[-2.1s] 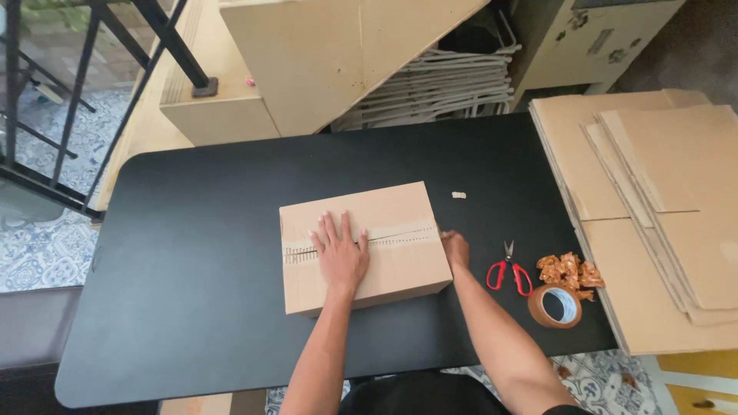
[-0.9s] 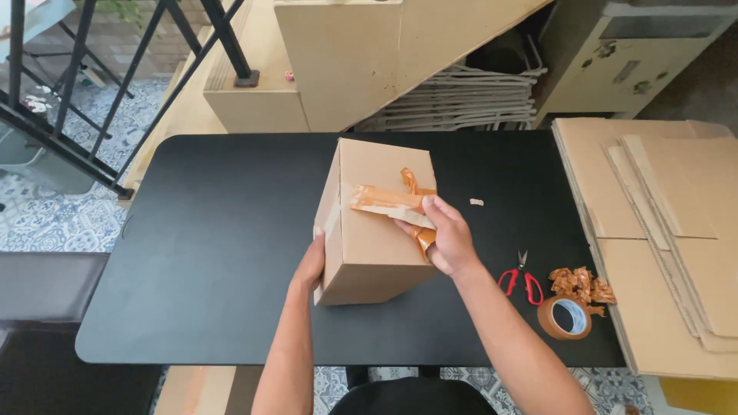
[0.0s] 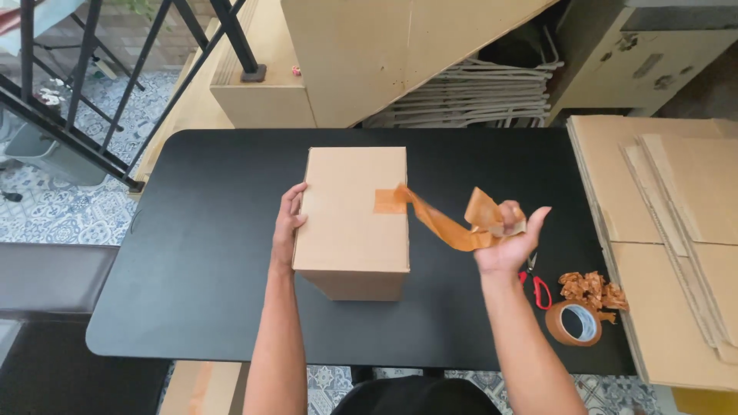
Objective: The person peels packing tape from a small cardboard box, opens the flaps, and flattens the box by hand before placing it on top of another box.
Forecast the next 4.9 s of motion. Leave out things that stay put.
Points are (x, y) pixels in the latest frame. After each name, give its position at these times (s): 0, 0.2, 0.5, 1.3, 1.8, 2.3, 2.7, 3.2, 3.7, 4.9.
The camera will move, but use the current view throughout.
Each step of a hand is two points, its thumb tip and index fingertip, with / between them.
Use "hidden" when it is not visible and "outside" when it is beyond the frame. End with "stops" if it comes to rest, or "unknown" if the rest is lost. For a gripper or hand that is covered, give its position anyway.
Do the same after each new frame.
small cardboard box: (353, 221) (357, 221) (381, 223) (394, 223) (394, 223) (394, 223) (394, 223) (395, 223) (391, 222) (390, 218)
strip of brown packing tape: (467, 224) (477, 212) (464, 189) (461, 213) (468, 201) (484, 198) (498, 201) (447, 205) (430, 205) (440, 206)
left hand: (305, 219)/(307, 183) (308, 218)/(310, 183) (330, 223)/(330, 187) (413, 207)/(412, 176) (417, 198)/(409, 170) (418, 196)/(420, 174) (406, 191)/(403, 174) (413, 206)/(412, 190) (395, 203)/(395, 193) (394, 204)/(395, 193)
right hand: (540, 206)/(512, 213) (501, 201)/(508, 178) (445, 207)/(447, 184) (502, 227)/(500, 187) (450, 223)/(475, 159) (426, 207)/(431, 199) (430, 202)/(421, 194) (429, 212)/(432, 211) (413, 215)/(423, 214) (423, 207)/(423, 206)

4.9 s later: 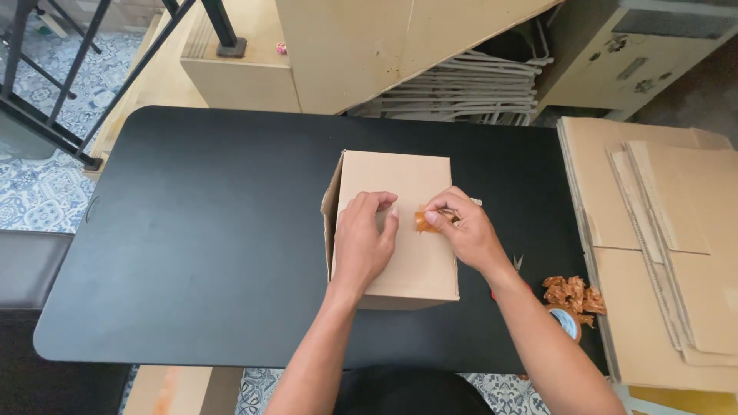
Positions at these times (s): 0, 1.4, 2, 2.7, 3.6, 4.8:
small cardboard box: (392, 229) (392, 233) (394, 232) (399, 234) (422, 252) (419, 263)
strip of brown packing tape: (443, 216) (472, 216) (447, 207) (470, 217) (398, 223) (454, 239)
left hand: (396, 213)/(396, 201) (404, 227)/(403, 207) (402, 229)/(404, 206) (382, 215)/(375, 188) (340, 233)/(332, 221) (355, 260)/(353, 247)
right hand: (424, 216)/(424, 214) (422, 230)/(411, 201) (442, 220)/(456, 191) (470, 213)/(479, 201) (400, 215)/(405, 202) (475, 212)/(480, 209)

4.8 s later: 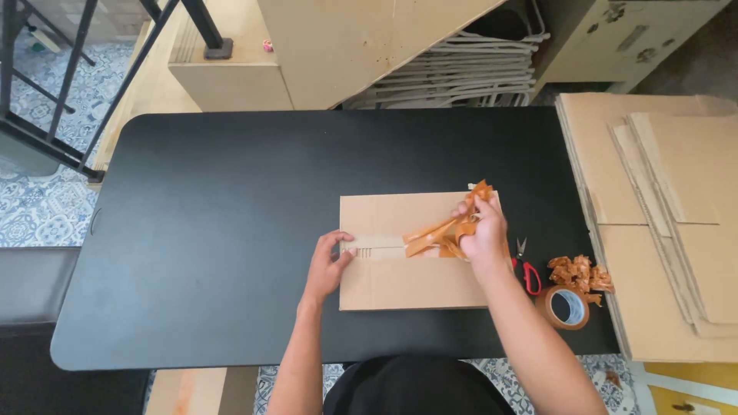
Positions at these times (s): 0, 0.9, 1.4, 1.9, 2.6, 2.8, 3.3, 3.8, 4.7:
strip of brown packing tape: (454, 225) (634, 227) (667, 227) (710, 227) (490, 229) (448, 234) (450, 277) (419, 252) (426, 246)
left hand: (356, 252)/(353, 240) (335, 252)/(335, 242) (322, 250)/(324, 242) (328, 249)/(332, 238) (401, 235)/(445, 212) (384, 216)/(413, 199) (435, 223)/(461, 228) (386, 203)/(404, 229) (389, 221)/(424, 202)
right hand: (474, 196)/(478, 193) outside unknown

